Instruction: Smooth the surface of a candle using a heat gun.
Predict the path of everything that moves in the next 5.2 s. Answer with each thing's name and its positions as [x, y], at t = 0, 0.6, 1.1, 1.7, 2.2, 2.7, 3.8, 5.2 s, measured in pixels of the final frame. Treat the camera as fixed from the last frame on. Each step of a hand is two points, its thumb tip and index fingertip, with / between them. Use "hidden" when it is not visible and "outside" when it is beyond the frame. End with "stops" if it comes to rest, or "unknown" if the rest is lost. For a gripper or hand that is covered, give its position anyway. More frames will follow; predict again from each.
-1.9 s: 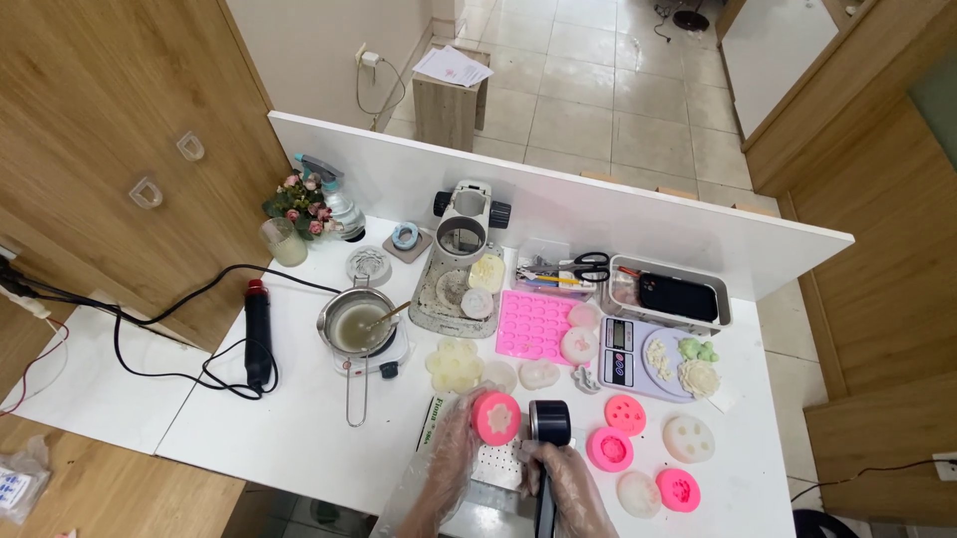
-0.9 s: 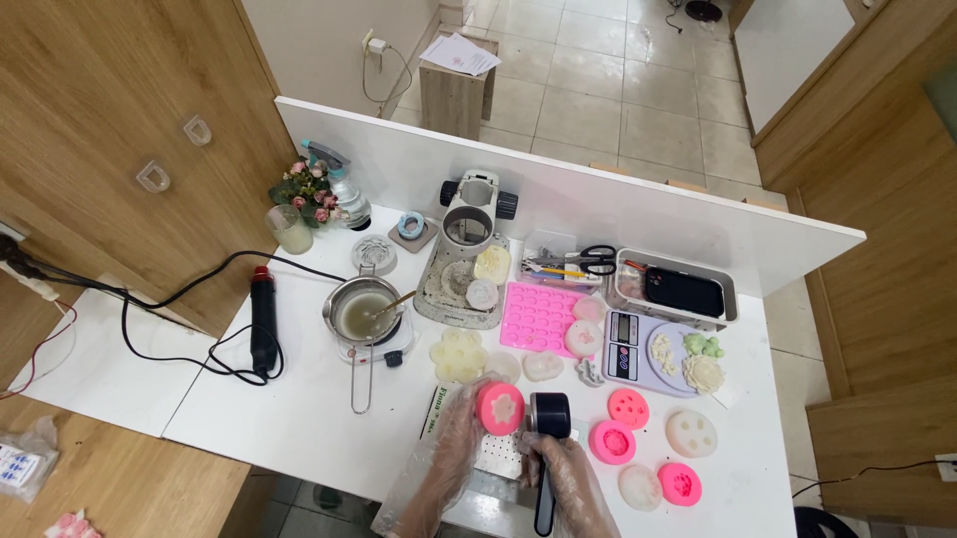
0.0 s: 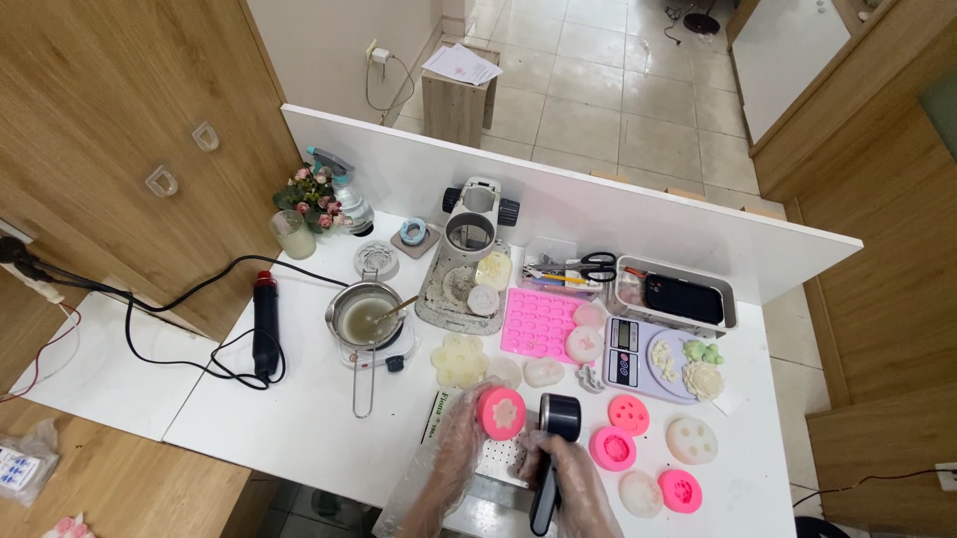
dark blue handheld blower: [553, 447] [562, 447] [549, 448] [550, 449] [548, 449] [549, 449] [577, 432] [543, 448]
right hand: [539, 437]/[525, 446] [548, 439]/[538, 449] [532, 439]/[524, 456] [533, 439]/[526, 450] [531, 438]/[527, 450] [532, 437]/[525, 447] [570, 419]/[556, 430] [523, 437]/[516, 441]

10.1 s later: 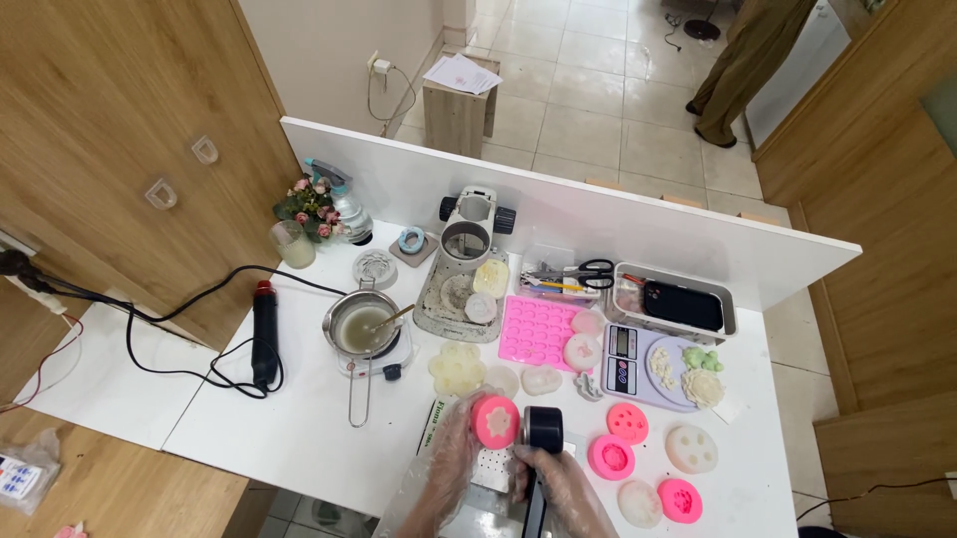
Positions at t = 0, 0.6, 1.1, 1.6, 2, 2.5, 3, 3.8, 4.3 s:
dark blue handheld blower: [538, 459] [537, 463] [537, 460] [545, 459] [546, 456] [546, 457] [551, 464] [621, 440] [575, 453]
right hand: [520, 450]/[517, 459] [517, 453]/[512, 462] [517, 455]/[512, 462] [524, 450]/[520, 458] [525, 451]/[521, 457] [525, 448]/[522, 457] [532, 452]/[526, 461] [609, 430]/[593, 438] [545, 454]/[540, 465]

